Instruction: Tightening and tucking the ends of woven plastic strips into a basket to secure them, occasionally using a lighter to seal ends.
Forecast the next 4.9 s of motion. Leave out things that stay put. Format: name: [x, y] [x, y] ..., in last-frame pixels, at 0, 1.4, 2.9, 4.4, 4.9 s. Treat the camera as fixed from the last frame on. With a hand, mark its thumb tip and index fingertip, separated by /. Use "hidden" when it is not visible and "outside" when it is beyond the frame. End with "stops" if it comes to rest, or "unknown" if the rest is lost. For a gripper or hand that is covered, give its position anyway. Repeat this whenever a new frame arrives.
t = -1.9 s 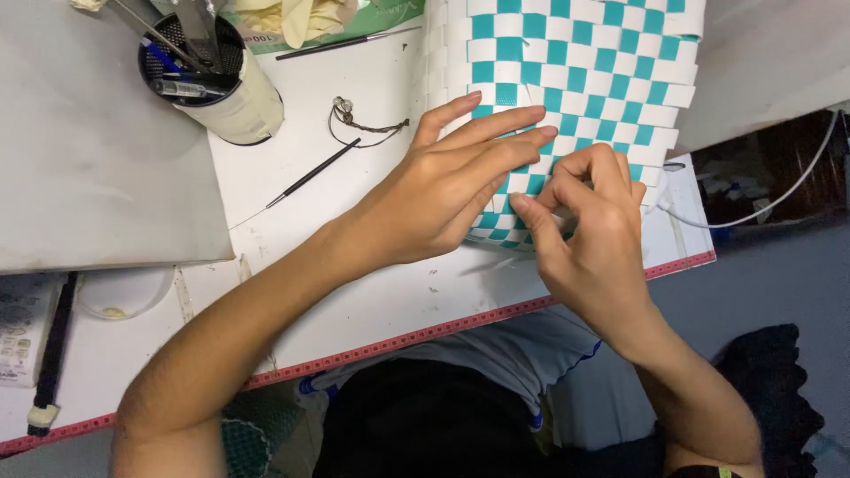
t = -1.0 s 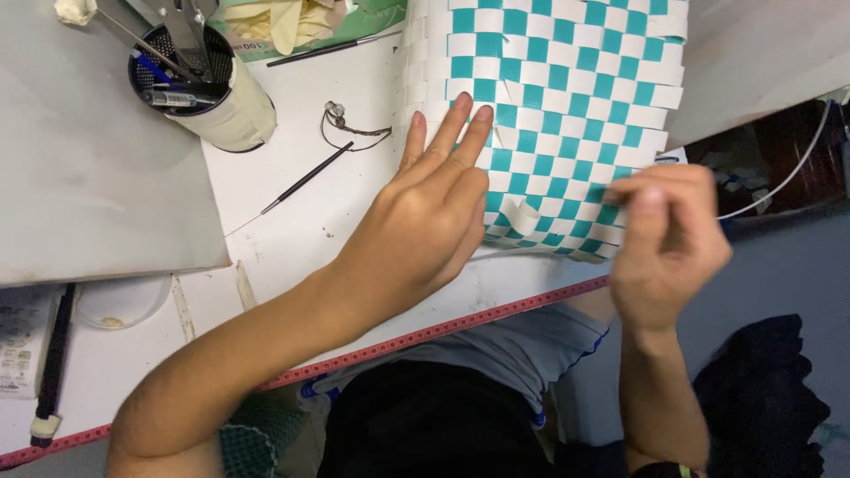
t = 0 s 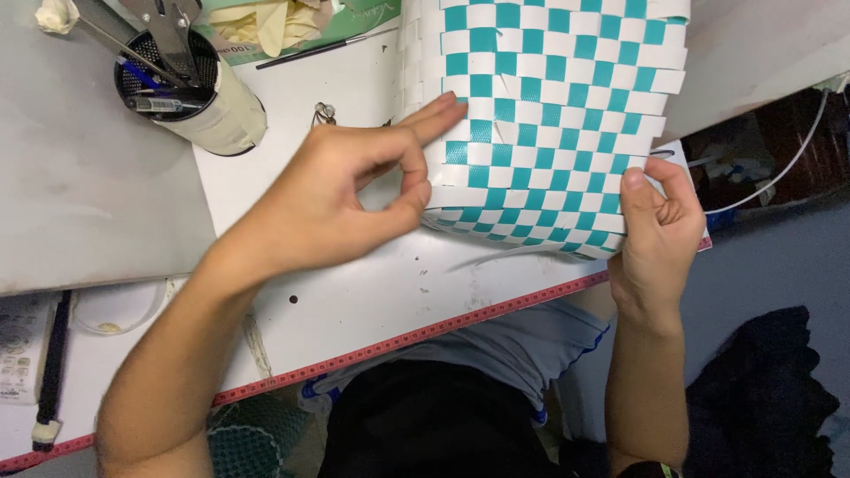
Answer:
left hand: [424, 205]/[410, 208] [467, 183]/[495, 178] [451, 180]/[451, 192] [424, 210]/[404, 220] [450, 205]/[400, 223]
right hand: [631, 175]/[632, 165] [496, 208]/[516, 231] [480, 203]/[492, 214] [632, 184]/[599, 193] [643, 210]/[609, 217]

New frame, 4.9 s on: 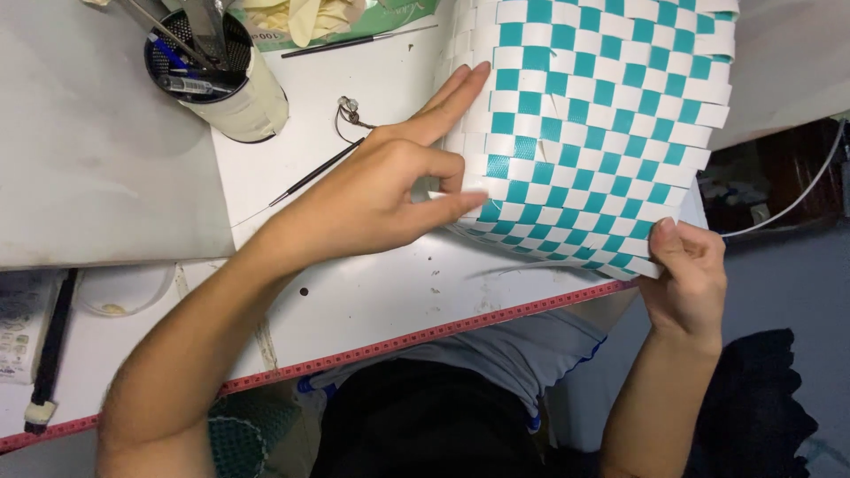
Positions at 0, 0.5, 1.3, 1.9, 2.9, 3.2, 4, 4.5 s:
teal and white woven plastic basket: [587, 122] [586, 123] [575, 97] [558, 101] [561, 105] [565, 107] [573, 102] [614, 122]
left hand: [483, 202]/[431, 217] [470, 178]/[432, 200] [500, 146]/[501, 148] [519, 153]/[534, 110] [514, 158]/[529, 121] [517, 163]/[535, 126] [517, 153]/[532, 108] [530, 242]/[576, 199]
right hand: [662, 221]/[625, 226] [634, 200]/[603, 193] [482, 220]/[493, 209] [507, 218]/[521, 224] [514, 232]/[539, 231] [516, 240]/[533, 207] [518, 234]/[533, 194] [759, 219]/[738, 193]

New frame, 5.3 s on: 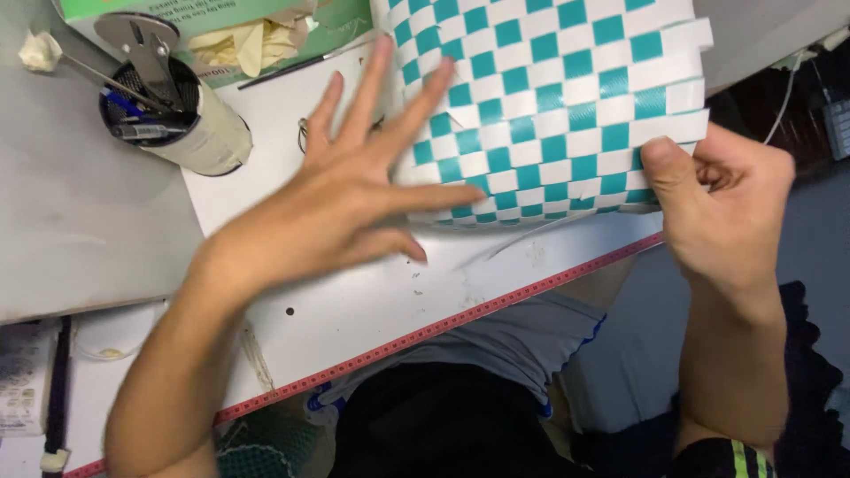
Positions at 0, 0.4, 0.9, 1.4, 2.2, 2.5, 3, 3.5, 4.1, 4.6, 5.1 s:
teal and white woven plastic basket: [545, 100] [523, 85] [482, 96] [457, 95] [455, 105] [450, 106] [455, 105] [450, 90] [444, 91] [446, 89] [451, 91]
left hand: [426, 245]/[493, 188] [494, 230]/[501, 116] [503, 180]/[487, 184] [482, 198]/[444, 219] [487, 220]/[446, 257] [447, 208]/[479, 212] [455, 199]/[451, 250] [501, 189]/[460, 215] [443, 153]/[409, 189] [458, 156]/[421, 186] [463, 157]/[431, 182]
right hand: [647, 149]/[627, 123] [487, 215]/[543, 210] [570, 233]/[540, 208] [486, 226]/[507, 192] [525, 248]/[496, 223] [494, 240]/[494, 245] [500, 227]/[494, 243] [547, 238]/[537, 233] [490, 222]/[483, 244] [497, 257]/[508, 257] [545, 229]/[537, 233]

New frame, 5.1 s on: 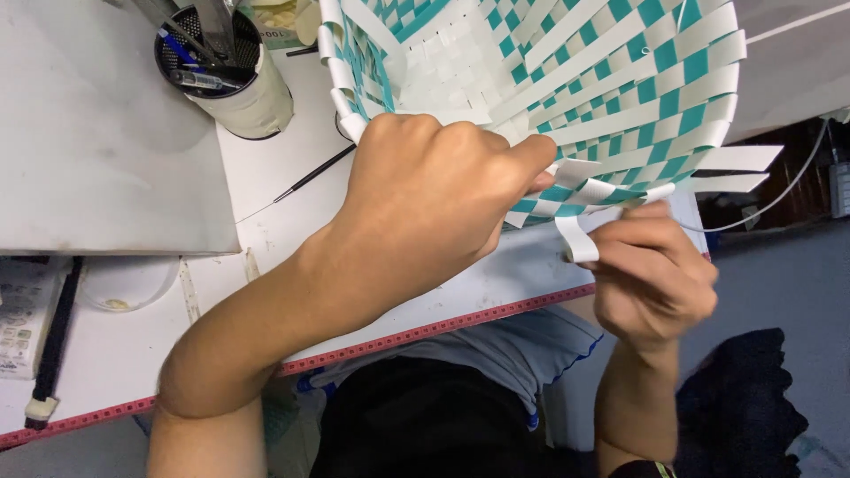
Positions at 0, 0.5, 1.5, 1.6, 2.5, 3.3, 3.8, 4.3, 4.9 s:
teal and white woven plastic basket: [531, 90] [537, 87] [547, 88] stops
left hand: [536, 157]/[500, 177] [540, 159]/[498, 181] [550, 164]/[498, 189] [553, 167]/[504, 186] [524, 183]/[515, 195] [526, 168]/[492, 194] [534, 165]/[495, 190] [554, 167]/[503, 180] [483, 194]/[504, 211]
right hand: [594, 241]/[589, 244] [571, 239]/[584, 254] [580, 261]/[590, 261] [584, 261]/[591, 262] [598, 227]/[595, 211] [624, 194]/[585, 197] [614, 181]/[576, 192] [557, 223]/[549, 220] [553, 220]/[547, 225]

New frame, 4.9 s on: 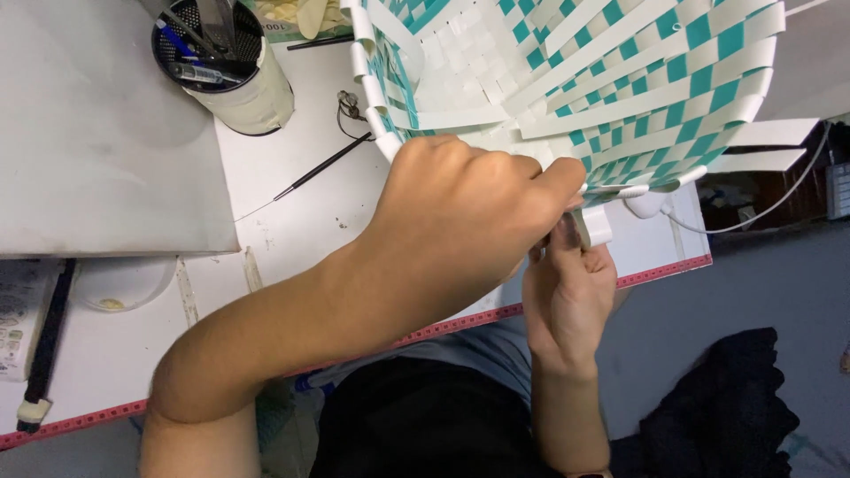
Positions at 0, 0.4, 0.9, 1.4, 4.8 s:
teal and white woven plastic basket: [560, 82] [559, 77] [562, 83] [552, 88] [545, 61]
left hand: [494, 191]/[516, 209] [494, 201]/[523, 220] [520, 191]/[532, 216] [571, 173]/[523, 197] [580, 238]/[506, 243]
right hand: [562, 219]/[556, 224] [546, 215]/[552, 215] [582, 220]/[567, 231] [559, 235]/[542, 264] unknown

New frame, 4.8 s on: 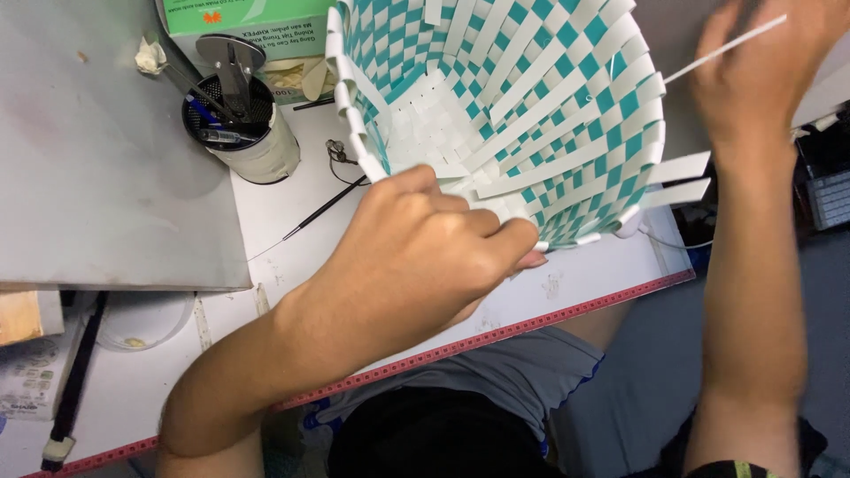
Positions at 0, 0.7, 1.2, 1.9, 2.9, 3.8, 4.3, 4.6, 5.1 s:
teal and white woven plastic basket: [494, 113] [494, 119] [500, 116] [510, 120] [512, 114] [510, 115] [501, 112] [504, 111] [508, 116]
left hand: [540, 251]/[478, 259] [553, 172]/[484, 193] [567, 168]/[523, 181] [573, 176]/[540, 186] [499, 172]/[507, 220] [482, 177]/[496, 228] [470, 166]/[492, 210] [485, 163]/[488, 219] [525, 174]/[498, 217]

